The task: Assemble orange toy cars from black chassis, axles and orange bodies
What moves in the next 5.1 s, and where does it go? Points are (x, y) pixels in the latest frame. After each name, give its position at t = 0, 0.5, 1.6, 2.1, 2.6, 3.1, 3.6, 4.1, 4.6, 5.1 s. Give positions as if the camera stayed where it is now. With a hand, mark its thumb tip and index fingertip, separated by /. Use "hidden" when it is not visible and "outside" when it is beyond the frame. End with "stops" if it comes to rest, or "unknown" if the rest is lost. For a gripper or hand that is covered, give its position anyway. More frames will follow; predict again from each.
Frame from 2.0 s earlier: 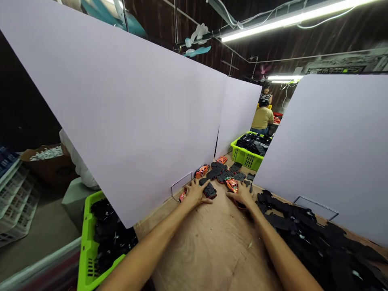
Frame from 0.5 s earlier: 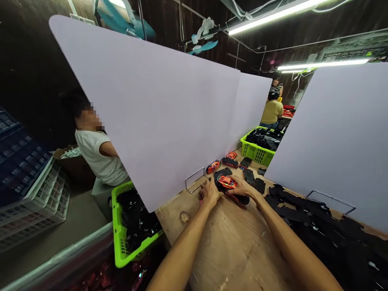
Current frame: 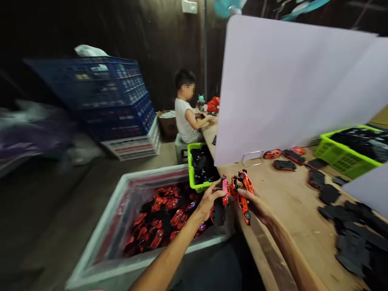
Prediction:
bunch of orange toy cars: (290, 158) (290, 158) (297, 154) (295, 157) (288, 168) (252, 202) (198, 210) hidden hidden hidden
white divider board: (282, 89) (282, 89) (282, 89) (282, 89) (282, 89) (282, 89) (282, 89) (282, 89) (260, 95) (273, 90)
left hand: (235, 190)/(232, 177) (183, 179)/(172, 175) (286, 160)/(287, 150) (292, 163)/(292, 147) (287, 171)/(288, 156) (248, 215)/(253, 200) (190, 228)/(194, 207) (207, 173)/(206, 167) (217, 156)/(218, 159) (209, 165)/(208, 161)
right hand: (239, 190)/(238, 181) (208, 183)/(211, 176) (315, 153)/(319, 153) (298, 149)/(299, 148) (292, 156)/(294, 154) (254, 193)/(256, 184) (200, 205)/(202, 192) (241, 168)/(244, 163) (240, 164)/(240, 159) (240, 173)/(244, 166)

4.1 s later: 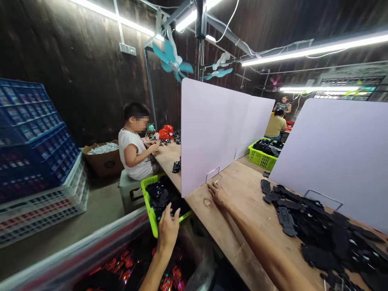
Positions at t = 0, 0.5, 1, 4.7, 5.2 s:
white divider board: (212, 132) (209, 127) outside stops
left hand: (177, 209)/(172, 203) (182, 186)/(183, 188) (176, 198)/(174, 195) unknown

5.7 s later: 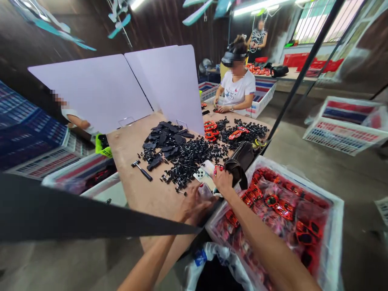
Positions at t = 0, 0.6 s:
white smartphone: (205, 179) (210, 172)

